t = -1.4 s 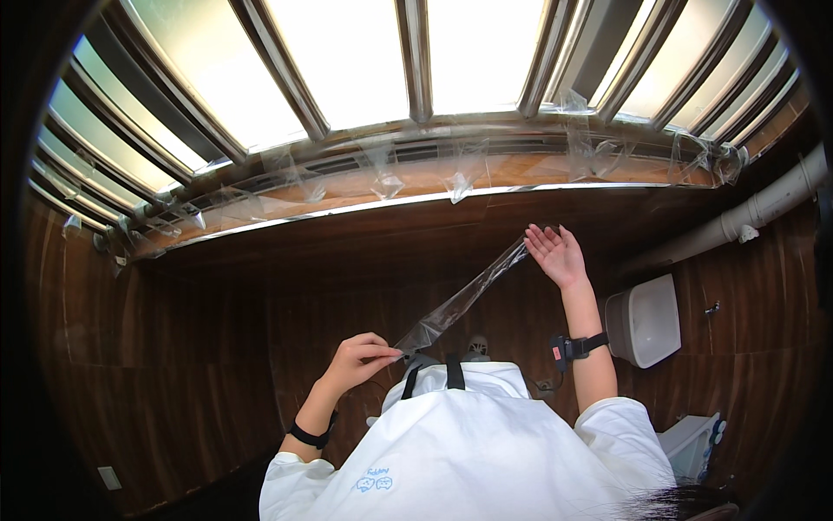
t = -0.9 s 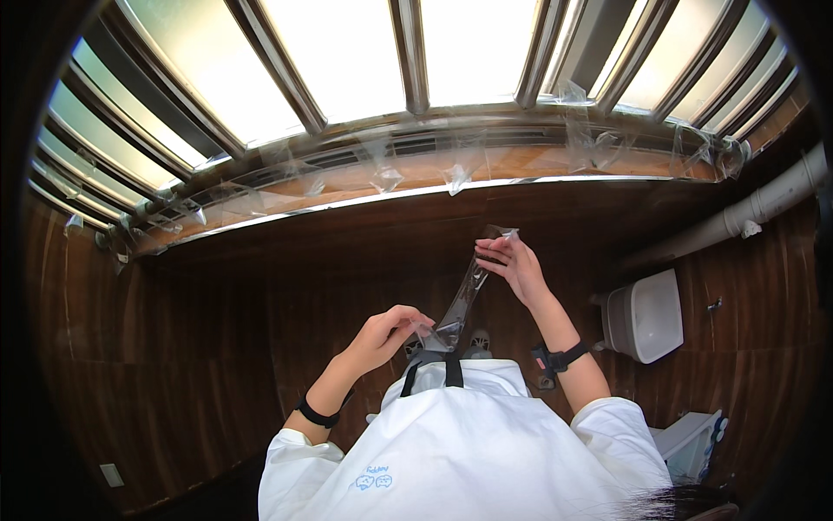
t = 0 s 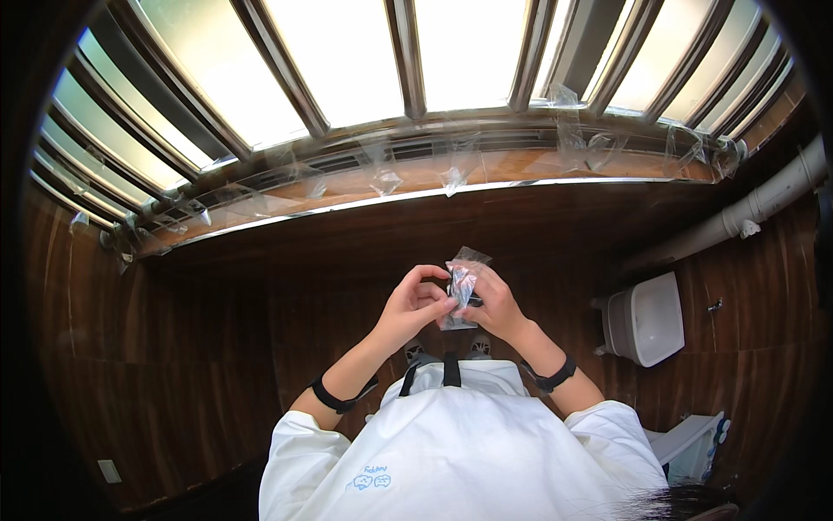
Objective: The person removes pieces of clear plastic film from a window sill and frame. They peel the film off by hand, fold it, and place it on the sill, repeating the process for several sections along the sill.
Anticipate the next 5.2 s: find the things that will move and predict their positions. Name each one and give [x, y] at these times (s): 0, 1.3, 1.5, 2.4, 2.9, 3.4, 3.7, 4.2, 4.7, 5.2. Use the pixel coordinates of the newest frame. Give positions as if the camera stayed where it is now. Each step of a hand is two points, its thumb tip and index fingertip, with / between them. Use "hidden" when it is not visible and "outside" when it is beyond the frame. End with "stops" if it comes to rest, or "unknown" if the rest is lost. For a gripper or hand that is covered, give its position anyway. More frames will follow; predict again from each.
long clear plastic film strip: [462, 289] [280, 299] [184, 252] [154, 84] [153, 87] [153, 87] hidden hidden hidden hidden
left hand: [449, 300]/[451, 290] [278, 322]/[281, 323] [213, 292]/[223, 290] [196, 136]/[192, 106] [272, 233]/[232, 202] [427, 325]/[427, 293] [481, 310]/[487, 278] [547, 308]/[554, 278] [552, 297]/[559, 272] [543, 297]/[550, 276]
right hand: [452, 313]/[458, 274] [367, 187]/[295, 221] [250, 62]/[208, 175] outside/[153, 39] [314, 256]/[315, 216] [580, 322]/[593, 304] [648, 250]/[658, 233] [645, 220]/[647, 210] [647, 213]/[641, 217] [639, 216]/[644, 214]

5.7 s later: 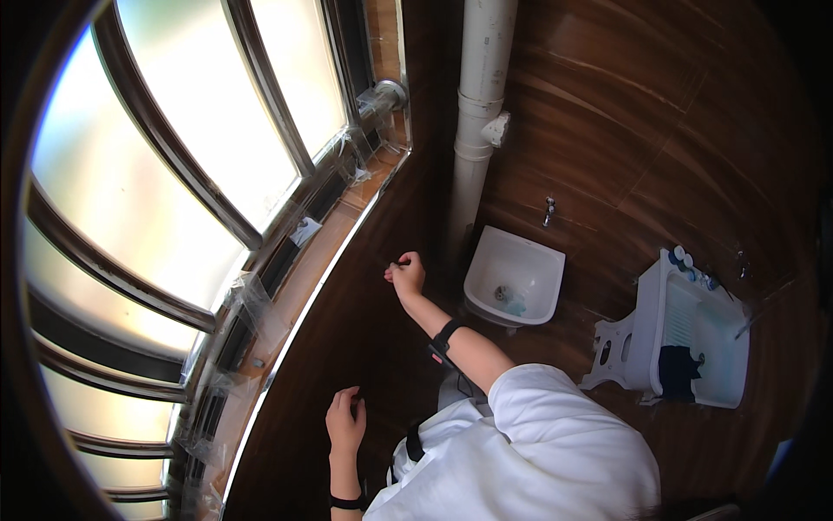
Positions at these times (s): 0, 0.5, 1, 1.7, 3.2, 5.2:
short clear plastic film strip: [392, 264] [416, 246] [413, 226] [413, 228] [405, 221] [401, 397]
left hand: [361, 402]/[357, 390] [402, 253]/[401, 224] [409, 240]/[403, 243] [417, 233]/[414, 232] [406, 234]/[406, 229] [395, 431]/[383, 426]
right hand: [393, 263]/[400, 260] [428, 253]/[436, 249] [445, 246]/[440, 243] [417, 224]/[411, 226] [406, 213]/[400, 210] [407, 356]/[365, 350]

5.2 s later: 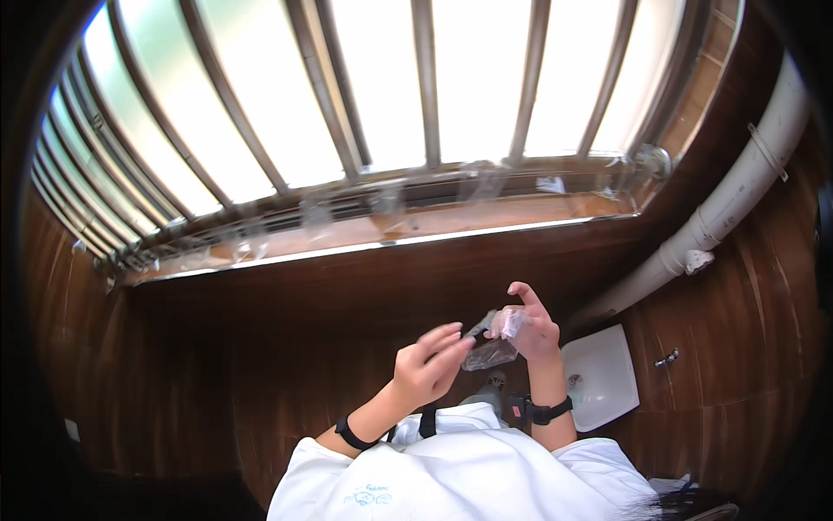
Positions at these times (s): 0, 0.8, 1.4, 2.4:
short clear plastic film strip: [496, 339] [225, 304] [160, 114] hidden
left hand: [461, 354]/[466, 340] [229, 353]/[222, 340] [207, 354]/[201, 342] [364, 515]/[371, 514]
right hand: [532, 320]/[510, 289] [228, 298]/[225, 267] [148, 73]/[180, 66] outside

